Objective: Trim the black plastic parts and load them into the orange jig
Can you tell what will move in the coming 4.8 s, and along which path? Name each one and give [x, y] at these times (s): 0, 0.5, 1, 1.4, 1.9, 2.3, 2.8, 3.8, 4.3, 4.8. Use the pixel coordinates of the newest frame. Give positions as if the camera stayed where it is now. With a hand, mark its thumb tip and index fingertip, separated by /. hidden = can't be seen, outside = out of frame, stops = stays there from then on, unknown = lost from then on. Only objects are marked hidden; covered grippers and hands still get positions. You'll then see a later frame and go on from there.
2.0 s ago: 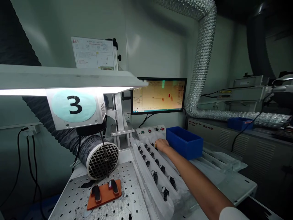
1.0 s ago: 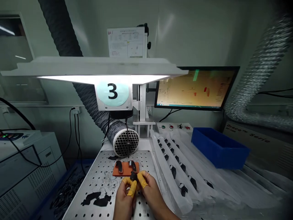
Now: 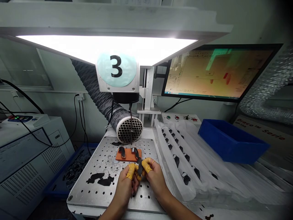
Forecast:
left hand: [136, 165]/[138, 174] [134, 163]/[138, 172] [141, 169]/[138, 175] [141, 168]/[139, 173] [142, 171]/[141, 175] [140, 174]/[139, 176] [141, 174]/[140, 176] [141, 172]/[140, 176] stops
right hand: [142, 162]/[144, 168] [141, 162]/[144, 168] [141, 164]/[144, 169] [143, 162]/[143, 168] [142, 165]/[142, 169] [142, 163]/[142, 169] [140, 165]/[143, 170] [144, 160]/[142, 168] [140, 170]/[141, 172] [140, 172]/[140, 173]

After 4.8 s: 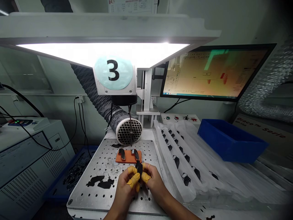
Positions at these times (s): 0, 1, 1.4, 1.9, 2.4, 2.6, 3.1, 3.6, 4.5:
right hand: [140, 174]/[140, 174] [139, 165]/[142, 172] stops

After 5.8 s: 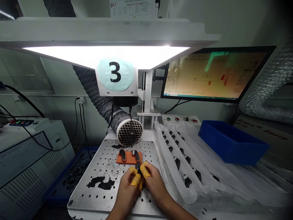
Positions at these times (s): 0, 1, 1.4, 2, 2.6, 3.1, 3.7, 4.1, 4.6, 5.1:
curved black plastic part: [136, 155] [136, 155] [136, 155] [136, 155] [136, 155] [136, 155] [136, 155] [137, 155] [137, 163] [137, 168]
curved black plastic part: [139, 169] [138, 168] [139, 168] [139, 168] [139, 169] [139, 168] [136, 168] [134, 164] [136, 170] [136, 153]
left hand: [141, 174]/[140, 178] [142, 175]/[141, 178] [142, 175]/[140, 178] [142, 174]/[140, 178] [141, 175]/[140, 178] [141, 174]/[140, 177] [135, 172]/[133, 176] [136, 168]/[135, 167] [138, 172]/[139, 175] [135, 167]/[138, 179]
right hand: [140, 167]/[143, 173] [140, 167]/[142, 173] [140, 168]/[142, 173] [140, 168]/[142, 173] [140, 168]/[142, 173] [140, 168]/[142, 173] [142, 166]/[140, 167] [137, 155]/[137, 153] [139, 167]/[137, 165] [136, 152]/[136, 147]

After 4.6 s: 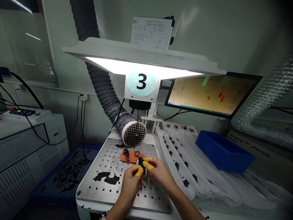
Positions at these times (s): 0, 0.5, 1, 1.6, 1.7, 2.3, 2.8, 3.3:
curved black plastic part: [141, 168] [140, 153] [138, 154] stops
right hand: [145, 165]/[142, 164] [140, 153]/[140, 148] [141, 156]/[139, 148] [143, 156]/[139, 149] [142, 156]/[139, 149] [143, 157]/[139, 149] [141, 157]/[136, 152] [141, 158]/[136, 153]

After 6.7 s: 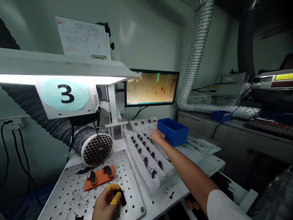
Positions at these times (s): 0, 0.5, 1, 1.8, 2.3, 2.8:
curved black plastic part: [122, 197] [121, 195] [119, 194] [108, 190] [107, 184] [106, 185]

